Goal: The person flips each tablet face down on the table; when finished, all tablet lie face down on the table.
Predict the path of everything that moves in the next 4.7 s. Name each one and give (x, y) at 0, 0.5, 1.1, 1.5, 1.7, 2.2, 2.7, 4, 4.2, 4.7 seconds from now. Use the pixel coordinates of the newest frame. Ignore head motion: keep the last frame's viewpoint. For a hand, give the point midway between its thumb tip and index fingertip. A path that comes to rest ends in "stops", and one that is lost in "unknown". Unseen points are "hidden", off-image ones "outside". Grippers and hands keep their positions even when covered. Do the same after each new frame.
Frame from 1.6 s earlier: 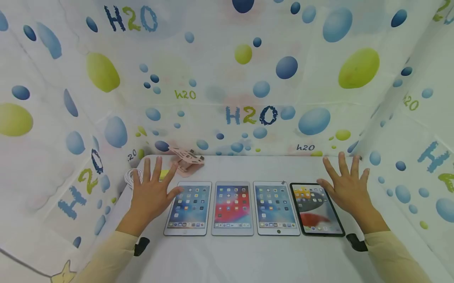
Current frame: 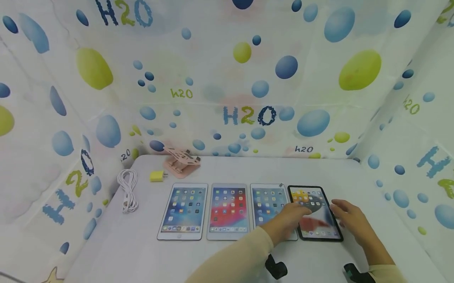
gray tablet with black bezel: (314, 212) (314, 212) (319, 209) (315, 204) (314, 203) (308, 201) (306, 198) (320, 209) stops
left hand: (302, 210) (299, 204) (299, 205) (308, 207) (306, 203) (307, 202) (304, 202) (299, 213) (299, 211) (298, 203)
right hand: (326, 203) (327, 202) (331, 198) (323, 194) (317, 194) (305, 197) (303, 197) (330, 203) stops

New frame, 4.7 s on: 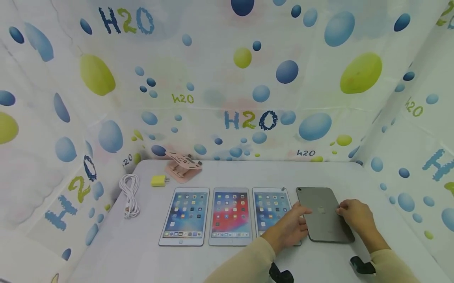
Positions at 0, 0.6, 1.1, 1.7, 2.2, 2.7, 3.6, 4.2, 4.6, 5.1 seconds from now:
gold tablet with dark home button: (275, 215) (275, 215) (275, 215) (275, 215) (275, 215) (276, 211) (269, 204) (273, 207) (276, 210) (278, 210)
left hand: (301, 207) (274, 209) (255, 208) (255, 209) (258, 211) (264, 212) (267, 207) (257, 208) (259, 216) (257, 218)
right hand: (335, 209) (331, 203) (291, 208) (292, 211) (291, 212) (286, 206) (266, 207) (283, 206) (290, 203) (291, 203)

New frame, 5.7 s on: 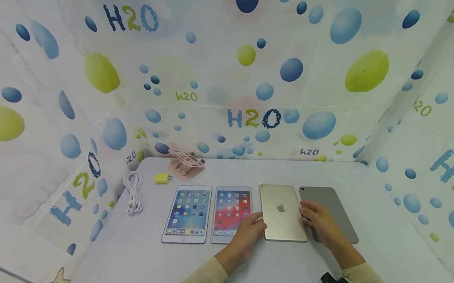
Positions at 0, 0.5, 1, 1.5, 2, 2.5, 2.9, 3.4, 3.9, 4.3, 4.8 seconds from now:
gold tablet with red wallpaper: (233, 214) (233, 214) (233, 214) (233, 214) (233, 214) (235, 212) (234, 209) (234, 206) (230, 205) (232, 205) (236, 208)
left hand: (260, 219) (260, 220) (214, 216) (210, 218) (213, 216) (217, 218) (226, 219) (233, 221) (224, 215) (213, 211) (214, 219)
right hand: (295, 205) (294, 209) (275, 199) (250, 203) (249, 200) (243, 200) (238, 199) (235, 197) (226, 202) (237, 197) (250, 194)

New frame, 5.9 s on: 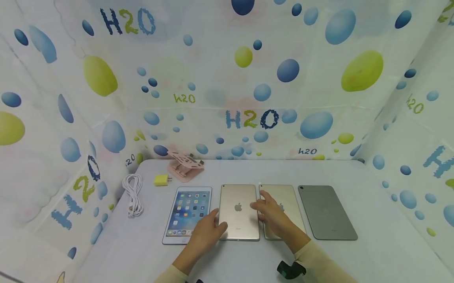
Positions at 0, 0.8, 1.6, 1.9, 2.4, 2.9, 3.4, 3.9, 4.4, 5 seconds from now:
gold tablet with blue wallpaper: (189, 215) (189, 215) (189, 215) (189, 215) (189, 211) (187, 209) (184, 207) (178, 204) (180, 206) (186, 207)
left hand: (217, 216) (194, 214) (164, 223) (167, 224) (176, 223) (182, 228) (174, 227) (170, 223) stops
right hand: (251, 197) (228, 191) (204, 200) (205, 201) (195, 207) (188, 204) (181, 201) (173, 210) (199, 195) (200, 200)

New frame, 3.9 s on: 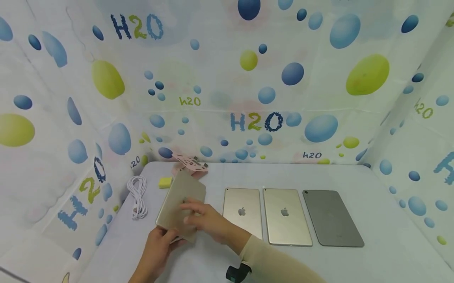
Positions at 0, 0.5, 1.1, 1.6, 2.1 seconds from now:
gold tablet with blue wallpaper: (182, 206) (184, 207) (190, 209) (193, 213) (195, 214)
right hand: (178, 211) (203, 197) (204, 202) stops

